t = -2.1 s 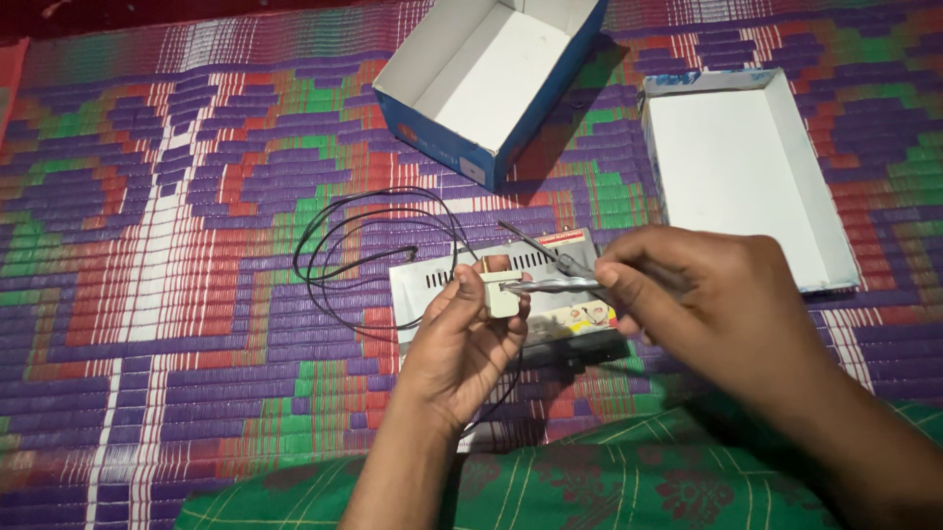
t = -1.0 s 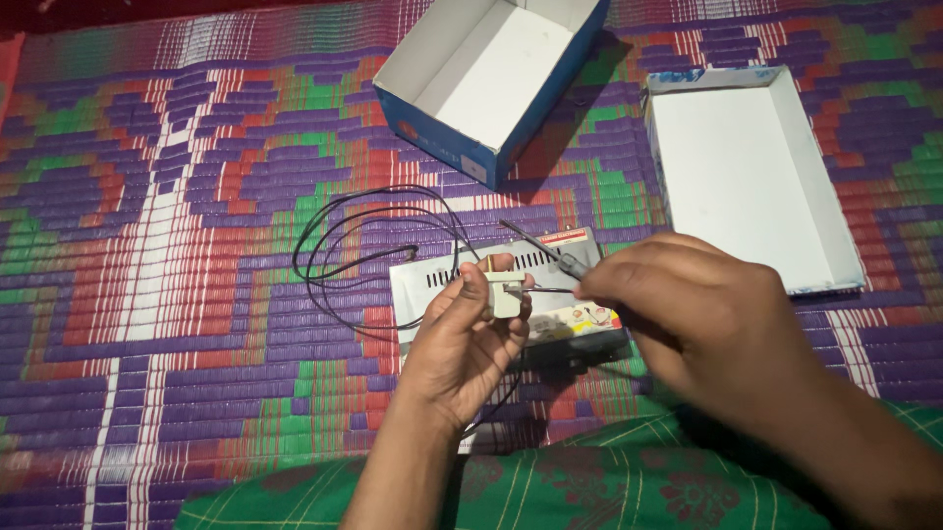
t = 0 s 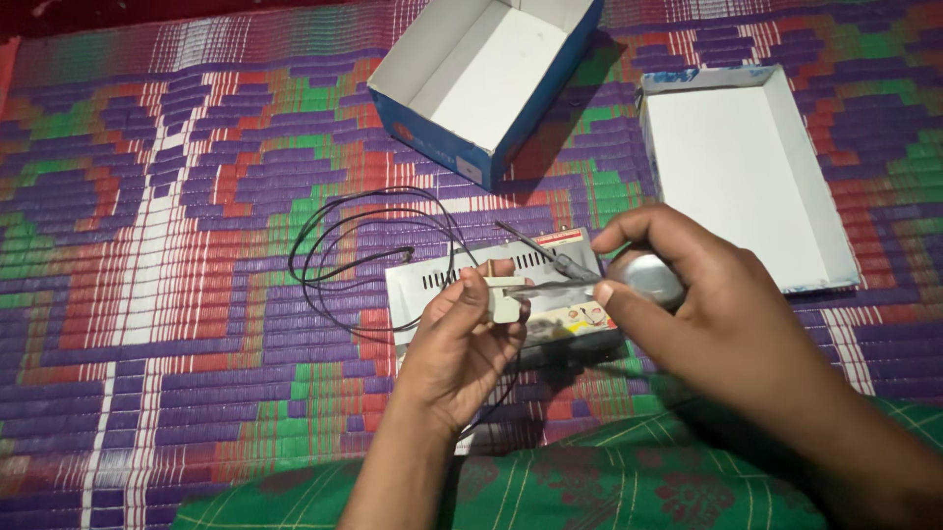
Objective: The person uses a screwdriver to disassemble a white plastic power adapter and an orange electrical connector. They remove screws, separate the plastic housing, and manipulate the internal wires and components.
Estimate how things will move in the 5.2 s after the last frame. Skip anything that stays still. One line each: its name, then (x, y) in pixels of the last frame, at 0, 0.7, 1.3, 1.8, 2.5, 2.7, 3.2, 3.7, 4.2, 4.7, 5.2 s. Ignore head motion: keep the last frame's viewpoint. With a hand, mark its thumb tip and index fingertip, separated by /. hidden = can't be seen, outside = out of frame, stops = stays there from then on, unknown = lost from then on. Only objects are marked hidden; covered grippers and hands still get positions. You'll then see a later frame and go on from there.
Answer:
metal spoon: (607, 283) (577, 300) (603, 304) (580, 308) (590, 318) (585, 308) (585, 318) (573, 321) (544, 322) stops
left hand: (469, 270)/(509, 268) (476, 272)/(514, 271) (485, 272)/(524, 277) (486, 276)/(518, 277) (485, 273)/(519, 280) (476, 267)/(518, 281) (482, 269)/(526, 293) (483, 270)/(523, 297) stops
right hand: (607, 296)/(605, 256) (598, 310)/(600, 309) (600, 311)/(602, 278) (590, 311)/(593, 299) (591, 334)/(570, 296) (601, 327)/(583, 292) (591, 337)/(579, 299) (582, 344)/(574, 319) (593, 359)/(564, 325) (611, 350)/(576, 320) (607, 345)/(571, 317)

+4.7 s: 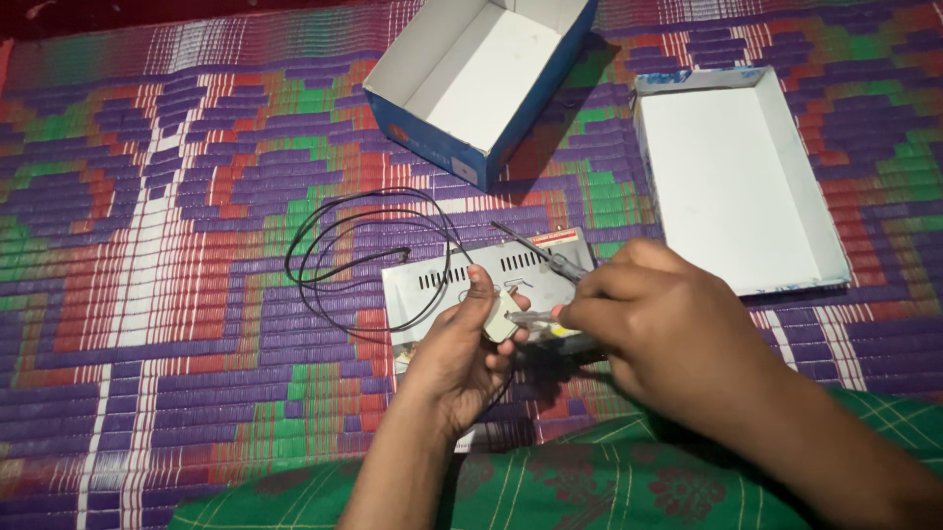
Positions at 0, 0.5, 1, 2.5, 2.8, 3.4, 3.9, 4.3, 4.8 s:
metal spoon: (542, 317) (540, 317) (547, 317) (531, 313) (572, 277) (617, 238) (612, 271) (592, 257) (592, 257)
white plastic plug housing: (501, 317) (502, 316) (503, 317) (498, 315) (500, 314) (481, 303) (487, 303) (502, 304) (520, 309)
left hand: (473, 267)/(520, 307) (474, 269)/(520, 300) (474, 270)/(520, 299) (470, 269)/(515, 296) (473, 271)/(512, 295) (455, 262)/(495, 279) (456, 264)/(499, 277) (473, 271)/(502, 277) (498, 289)/(527, 285)
right hand: (603, 348)/(568, 319) (599, 342)/(563, 315) (576, 340)/(563, 313) (594, 349)/(549, 306) (607, 315)/(570, 281) (636, 251)/(639, 245) (629, 290)/(630, 271) (565, 283)/(567, 241) (519, 338)/(517, 278)

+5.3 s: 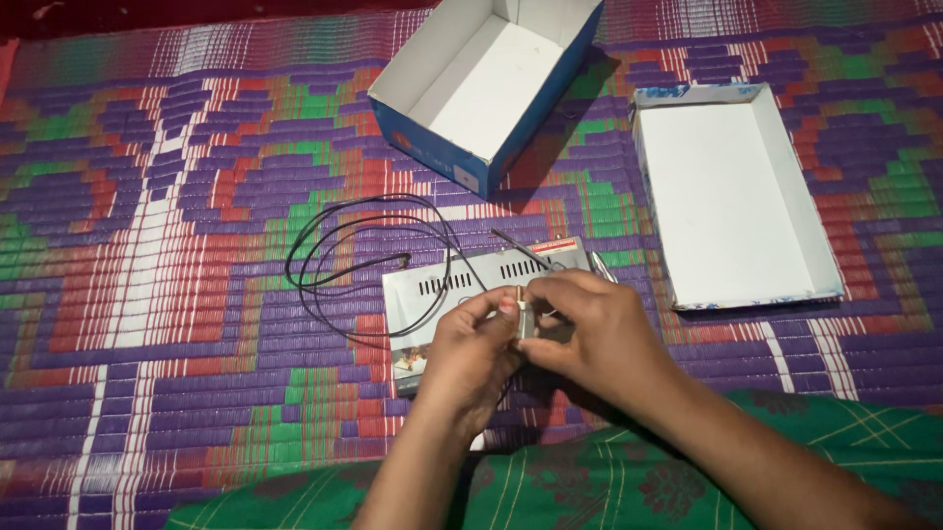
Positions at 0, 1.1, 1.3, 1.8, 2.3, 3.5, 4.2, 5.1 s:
white plastic plug housing: (525, 319) (536, 306) (537, 306) (539, 312) (537, 316) (552, 312) (550, 316) (547, 319)
yellow plug housing half: hidden (511, 320) (511, 320) (511, 321) (512, 325) (421, 289) (477, 339) hidden
left hand: (510, 299)/(526, 294) (491, 297)/(514, 296) (493, 301)/(513, 297) (488, 294)/(514, 302) (497, 300)/(517, 305) (428, 291)/(420, 270) (486, 334)/(480, 335) (495, 365)/(491, 360)
right hand: (525, 347)/(531, 291) (544, 328)/(529, 289) (546, 324)/(529, 284) (537, 311)/(525, 303) (542, 319)/(529, 295) (555, 315)/(548, 294) stops

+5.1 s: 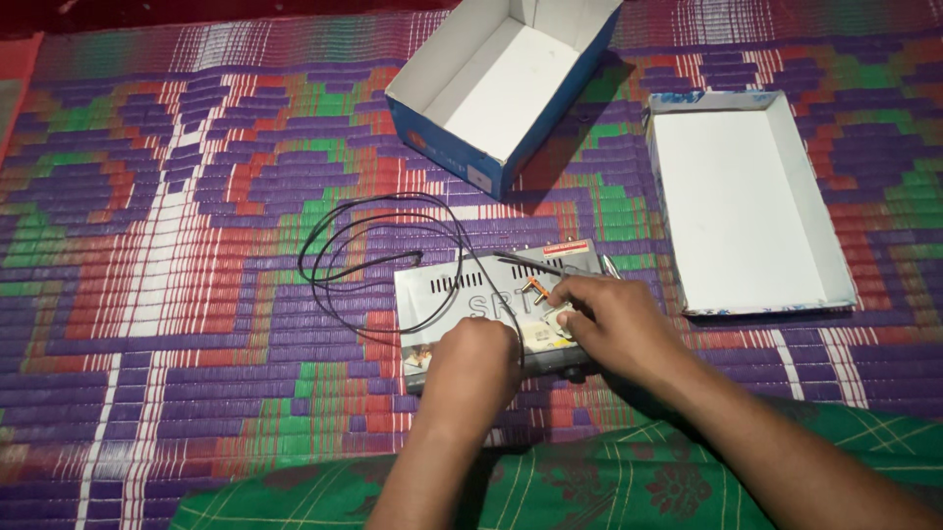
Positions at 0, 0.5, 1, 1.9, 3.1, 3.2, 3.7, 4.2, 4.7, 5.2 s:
white plastic plug housing: (560, 319) (562, 312) (541, 316) (548, 321) (503, 329) (500, 331) (497, 332) hidden hidden hidden
yellow plug housing half: hidden hidden hidden (508, 327) hidden hidden hidden hidden hidden (513, 368)
left hand: (507, 363)/(504, 358) (522, 352)/(505, 344) (526, 311)/(521, 314) (530, 319)/(523, 317) (486, 326)/(475, 326) (479, 325)/(472, 324) (473, 332)/(469, 321) (488, 314)/(485, 313) (534, 331)/(533, 339) (536, 343)/(543, 342)
right hand: (565, 320)/(556, 302) (567, 314)/(555, 299) (560, 294)/(540, 299) (551, 323)/(542, 300) (553, 318)/(546, 321) (553, 320)/(546, 322) (551, 317)/(546, 324) (551, 323)/(543, 321) (544, 340)/(530, 317) (547, 343)/(539, 326)

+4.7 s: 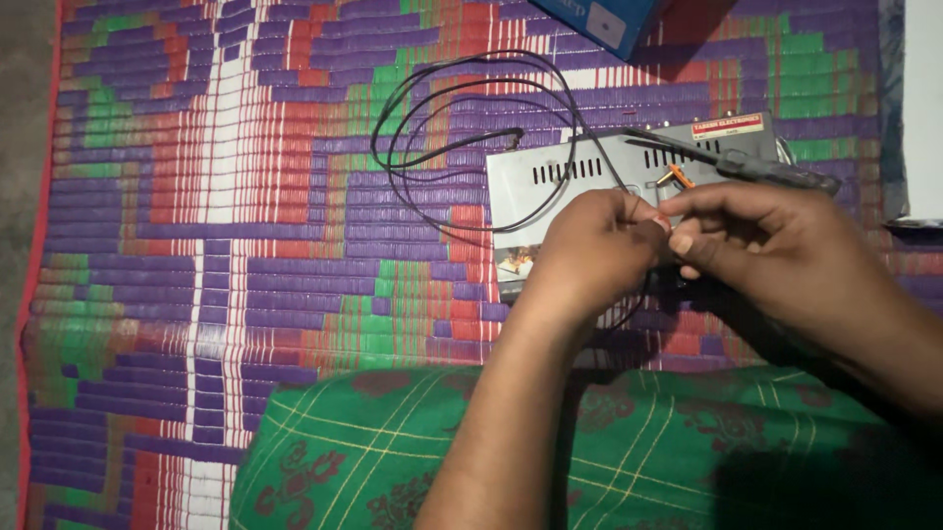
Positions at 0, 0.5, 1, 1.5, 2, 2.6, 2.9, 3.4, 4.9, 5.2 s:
yellow plug housing half: hidden (627, 274) (633, 271) (643, 265) (642, 252) (633, 210) (631, 207) (651, 211) (679, 207) (681, 204)
small metal screw: (666, 224) (669, 236) (680, 231) (689, 219) hidden hidden hidden hidden outside outside
left hand: (665, 230)/(661, 239) (665, 245)/(675, 244) (673, 233)/(684, 232) (678, 227)/(686, 222) (665, 220)/(667, 197) (660, 218)/(649, 183) (672, 215)/(664, 200) (670, 222)/(670, 196) (689, 221)/(689, 190) (681, 221)/(670, 179)
right hand: (681, 244)/(661, 210) (685, 247)/(674, 224) (695, 235)/(685, 220) (705, 223)/(687, 206) (704, 216)/(685, 203) (694, 222)/(681, 216) (704, 215)/(691, 208) (772, 163)/(758, 149) outside outside

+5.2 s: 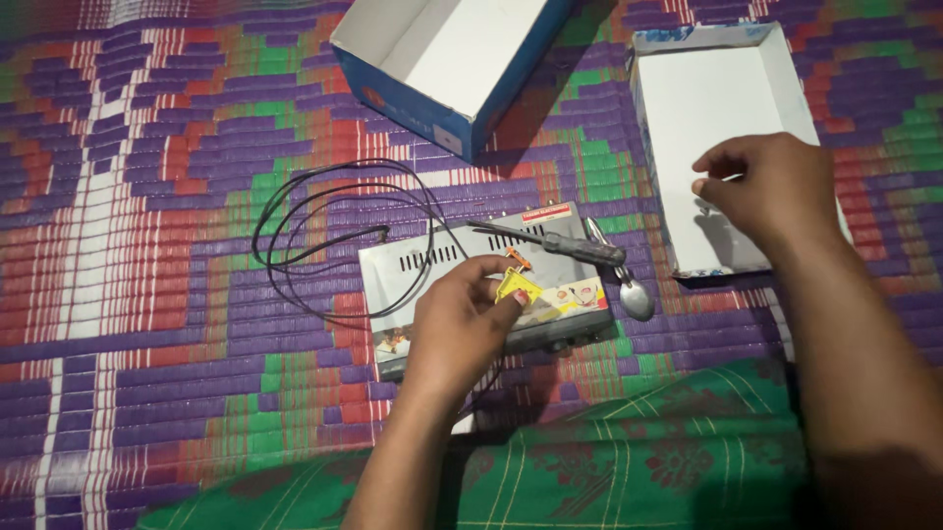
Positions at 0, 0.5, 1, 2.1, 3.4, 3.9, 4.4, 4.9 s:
yellow plug housing half: (517, 287) (456, 268) (440, 266) (521, 296) hidden (514, 303) stops
left hand: (519, 300)/(507, 269) (451, 278)/(434, 247) (434, 279)/(421, 245) (510, 297)/(496, 282) (542, 308)/(536, 253) (641, 323)/(647, 257) (712, 292)/(723, 243) (663, 293)/(663, 230)
right hand: (696, 189)/(702, 168) (586, 230)/(576, 210) (569, 245)/(559, 228) (537, 263)/(532, 247) (583, 312)/(569, 258) (677, 322)/(697, 257) (756, 257)/(768, 240) (700, 290)/(686, 271)

